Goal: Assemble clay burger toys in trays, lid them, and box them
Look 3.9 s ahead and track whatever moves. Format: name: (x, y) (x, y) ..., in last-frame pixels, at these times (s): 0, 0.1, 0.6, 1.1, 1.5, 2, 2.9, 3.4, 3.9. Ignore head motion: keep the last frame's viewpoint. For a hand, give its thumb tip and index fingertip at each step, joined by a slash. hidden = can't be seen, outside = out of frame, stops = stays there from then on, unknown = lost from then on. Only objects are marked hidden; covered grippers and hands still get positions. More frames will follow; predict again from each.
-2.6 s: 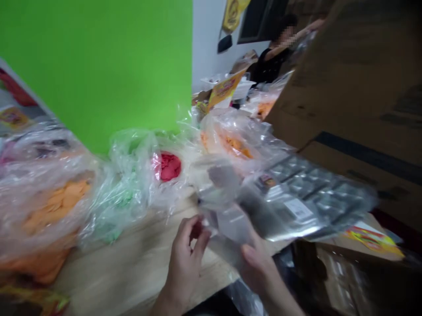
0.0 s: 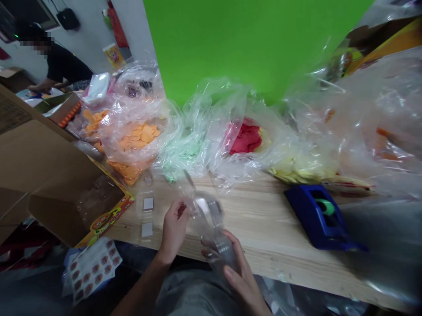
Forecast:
clear plastic clamshell tray: (194, 204) (190, 203) (192, 216) (172, 216) (176, 222) stops
clear plastic clamshell tray: hidden hidden hidden hidden hidden (229, 223) (200, 217) (206, 222) (206, 222)
clear plastic clamshell trays: (216, 233) (213, 234) (213, 232) (228, 228) (230, 224) (246, 229) (232, 241) (230, 237) (230, 237)
left hand: (193, 208)/(192, 203) (191, 205)/(192, 201) (187, 208)/(189, 207) (160, 206)/(156, 196) (218, 236)/(216, 223) (212, 213)/(213, 217) (186, 208)/(186, 192) (195, 205)/(191, 194) (275, 234)/(275, 217)
right hand: (229, 262)/(222, 231) (218, 269)/(215, 235) (211, 258)/(218, 231) (240, 251)/(234, 231) (250, 250)/(233, 227) (239, 258)/(245, 230) (244, 257)/(243, 243) unknown

